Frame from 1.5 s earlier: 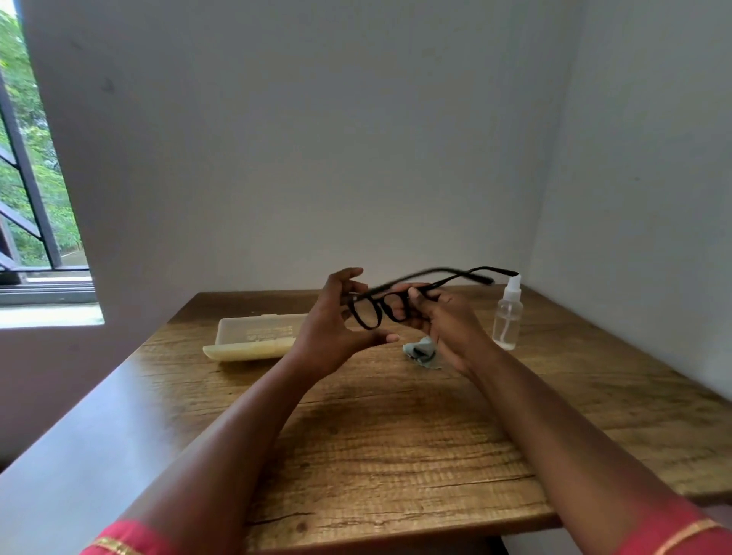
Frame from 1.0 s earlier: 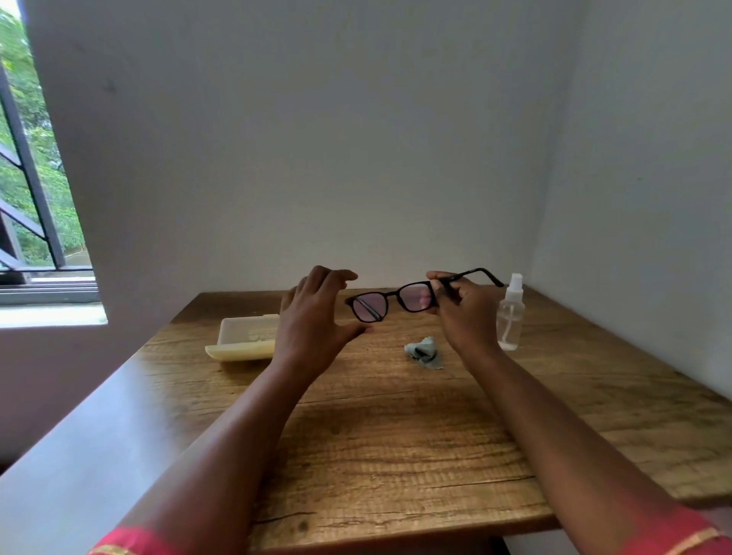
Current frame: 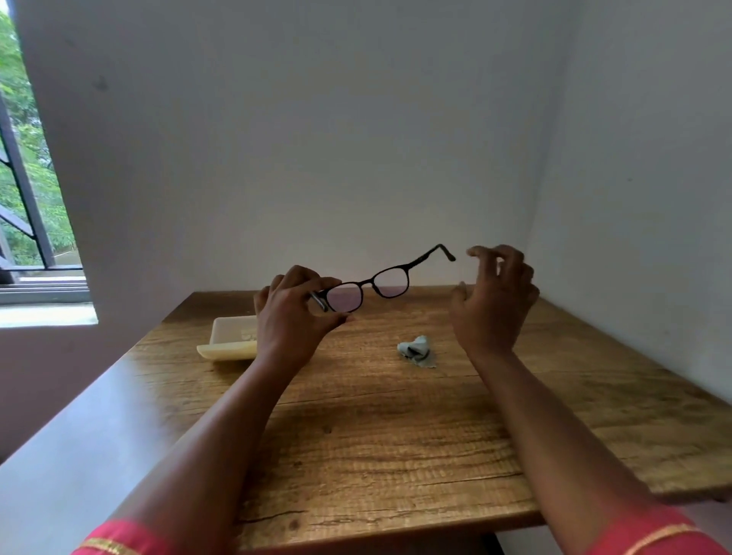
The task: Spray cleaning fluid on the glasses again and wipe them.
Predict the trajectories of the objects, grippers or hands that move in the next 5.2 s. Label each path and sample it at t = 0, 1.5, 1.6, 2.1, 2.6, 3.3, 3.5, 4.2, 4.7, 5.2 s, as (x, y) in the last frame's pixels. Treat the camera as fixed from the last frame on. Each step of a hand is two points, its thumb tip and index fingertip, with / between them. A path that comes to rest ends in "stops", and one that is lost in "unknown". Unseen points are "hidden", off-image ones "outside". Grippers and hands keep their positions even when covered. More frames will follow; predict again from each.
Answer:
black-framed glasses: (367, 283) (348, 277) (347, 279) (356, 285) stops
small clear spray bottle: hidden (418, 317) (419, 312) (400, 307) (405, 299) (378, 310) (381, 305) (450, 294) (493, 296) (492, 314)
left hand: (350, 315)/(336, 278) (338, 309)/(321, 280) (337, 310)/(320, 280) (344, 315)/(326, 287) stops
right hand: (467, 291)/(473, 255) (400, 324)/(390, 273) (402, 319)/(397, 268) (400, 314)/(381, 263) (410, 315)/(393, 269) (381, 324)/(359, 277) (387, 322)/(363, 277) (439, 299)/(450, 283) (468, 301)/(508, 273) (392, 333)/(414, 340)

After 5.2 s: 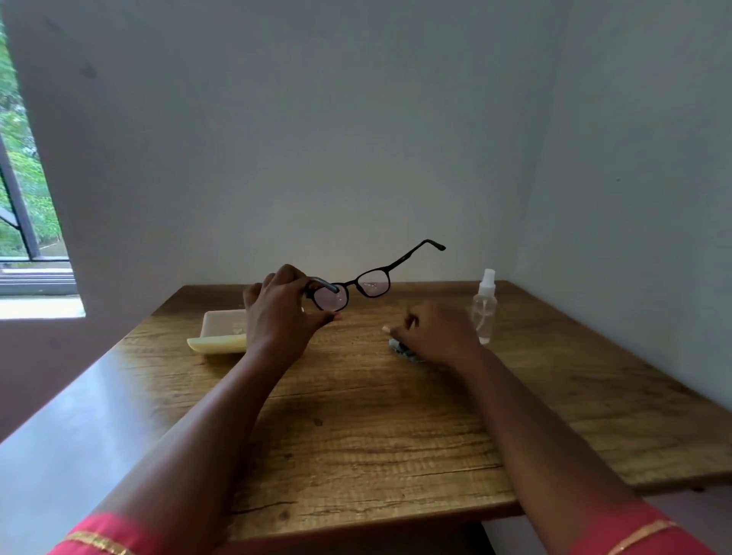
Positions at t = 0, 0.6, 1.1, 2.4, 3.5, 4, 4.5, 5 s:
small grey-blue cleaning cloth: (403, 349) (403, 349) (389, 309) (389, 288) (375, 281) (386, 279) stops
left hand: (339, 311)/(323, 283) (341, 312)/(327, 282) (341, 313)/(327, 283) (349, 315)/(338, 281) (346, 310)/(332, 275) (349, 315)/(339, 280) stops
right hand: (384, 328)/(405, 335) (383, 320)/(399, 319) (387, 297)/(394, 293) (400, 290)/(396, 281) (391, 304)/(380, 276) (402, 290)/(394, 280) (402, 291)/(395, 281) (404, 292)/(399, 284)

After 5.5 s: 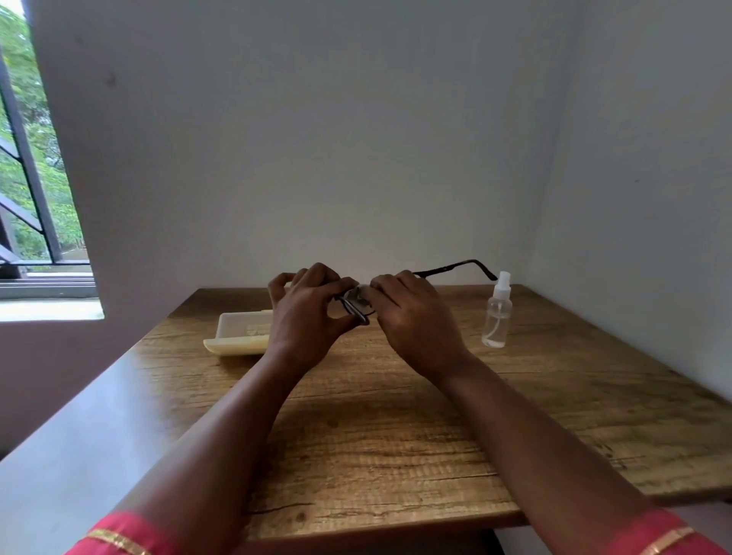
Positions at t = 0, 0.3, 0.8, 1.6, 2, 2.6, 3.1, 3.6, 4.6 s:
small grey-blue cleaning cloth: (361, 298) (353, 301) (358, 305) (366, 295) (353, 306) (362, 294) (357, 309) (354, 300) (365, 283)
right hand: (380, 301)/(368, 288) (369, 317)/(354, 301) (372, 315)/(360, 300) (374, 301)/(367, 292) (373, 312)/(365, 304) (377, 309)/(364, 293) (361, 318)/(349, 296) (369, 315)/(355, 304) (379, 295)/(370, 282)

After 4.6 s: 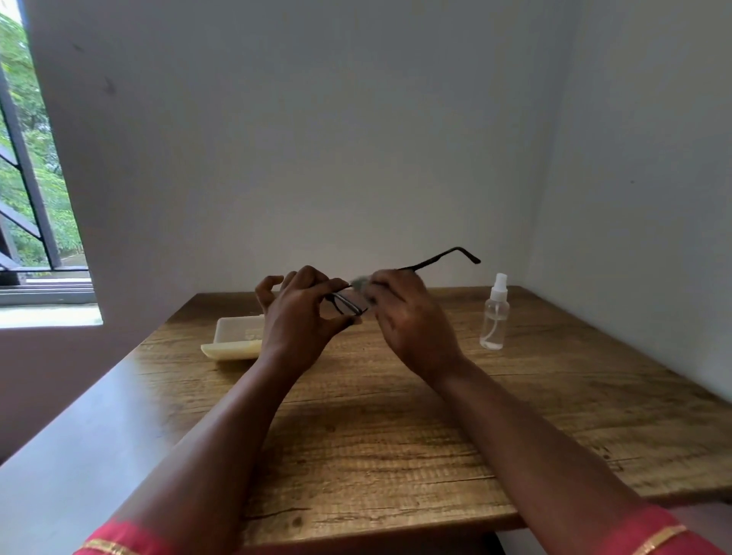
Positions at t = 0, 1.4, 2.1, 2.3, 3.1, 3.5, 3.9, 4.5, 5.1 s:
black-framed glasses: (361, 288) (377, 289) (374, 291) (371, 291) (363, 288) (361, 304) (367, 291) (371, 298) (366, 294)
small grey-blue cleaning cloth: (361, 286) (399, 284) (351, 313) (360, 313) (375, 299) (365, 296) (380, 308) (401, 299) (391, 289)
left hand: (356, 314)/(343, 282) (362, 321)/(349, 287) (356, 320)/(349, 293) (353, 321)/(345, 292) (340, 323)/(340, 289) (337, 290)/(335, 301) (337, 300)/(343, 286) (366, 321)/(365, 292) (363, 320)/(360, 291)
right hand: (376, 298)/(366, 285) (410, 295)/(401, 280) (366, 320)/(351, 308) (391, 323)/(360, 302) (389, 296)/(404, 282) (368, 311)/(370, 297) (387, 318)/(383, 301) (411, 283)/(407, 278) (407, 277)/(405, 272)

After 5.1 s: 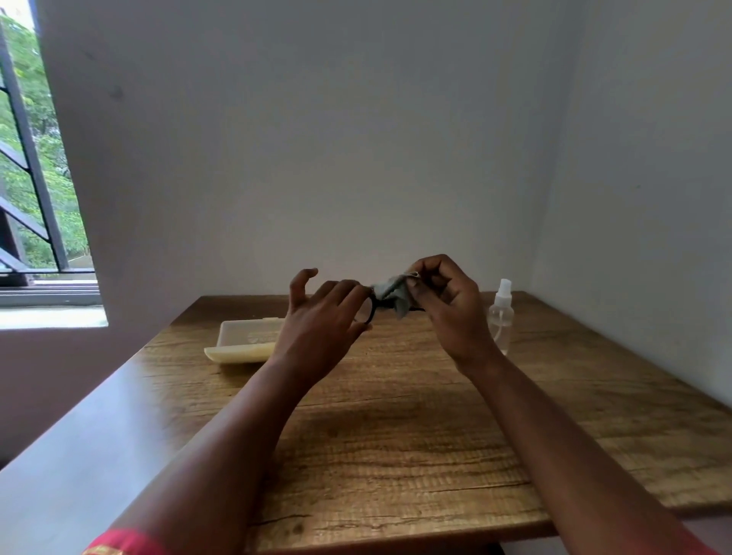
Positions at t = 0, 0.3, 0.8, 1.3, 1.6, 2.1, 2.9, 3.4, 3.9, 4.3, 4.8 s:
black-framed glasses: (369, 299) (367, 299) (370, 303) (370, 300) (363, 298) (370, 306) (362, 304) (361, 301) (353, 294) (359, 304) (363, 301)
small grey-blue cleaning cloth: (395, 294) (391, 300) (385, 304) (402, 304) (429, 307) (382, 309) (377, 307) (389, 305) (427, 301) (389, 313) (386, 306)
left hand: (366, 325)/(363, 295) (364, 321)/(359, 292) (366, 328)/(359, 299) (368, 324)/(361, 295) (362, 319)/(355, 293) (367, 329)/(362, 300) (373, 325)/(358, 297) (370, 325)/(357, 297) (360, 320)/(348, 291) (361, 325)/(357, 295) (369, 322)/(359, 296)
right hand: (411, 282)/(409, 277) (405, 288)/(405, 280) (392, 310)/(383, 287) (399, 306)/(401, 298) (424, 307)/(426, 299) (382, 310)/(383, 292) (383, 315)/(373, 288) (399, 303)/(387, 289) (443, 302)/(432, 288) (393, 310)/(387, 298) (395, 303)/(386, 292)

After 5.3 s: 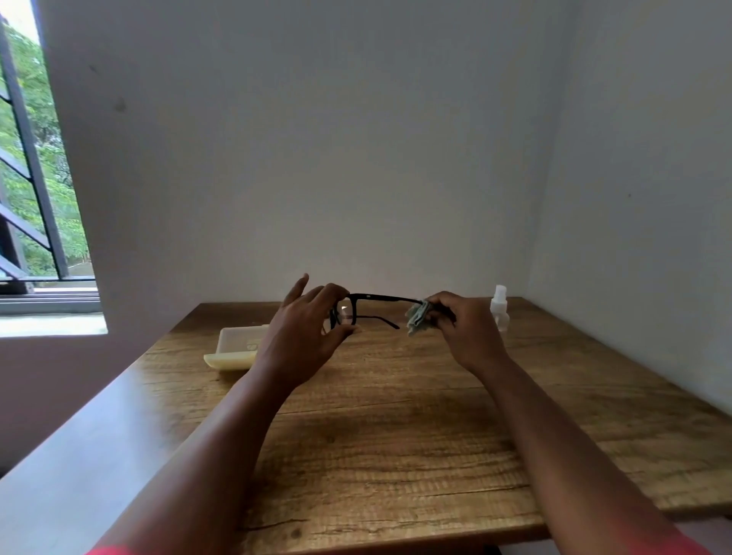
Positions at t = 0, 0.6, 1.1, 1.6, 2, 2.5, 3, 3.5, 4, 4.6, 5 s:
black-framed glasses: (351, 302) (358, 311) (363, 309) (354, 298) (360, 307) (357, 299) (339, 284) (343, 308) (325, 297) (344, 306) (370, 315)
small grey-blue cleaning cloth: (419, 316) (391, 318) (377, 310) (425, 307) (385, 311) (412, 300) (444, 294) (407, 317) (396, 313) (395, 316) (391, 308)
left hand: (360, 325)/(345, 297) (361, 333)/(353, 304) (370, 330)/(360, 303) (361, 321)/(349, 295) (364, 330)/(357, 301) (365, 319)/(351, 290) (351, 306)/(332, 277) (333, 282)/(323, 283) (300, 270)/(309, 280) (319, 276)/(299, 271) (384, 334)/(373, 287)
right hand: (433, 314)/(421, 302) (395, 314)/(389, 304) (389, 311)/(379, 295) (434, 303)/(428, 295) (391, 315)/(386, 298) (422, 296)/(416, 286) (457, 296)/(451, 282) (417, 316)/(414, 307) (403, 319)/(396, 304) (399, 312)/(399, 285) (401, 304)/(415, 276)

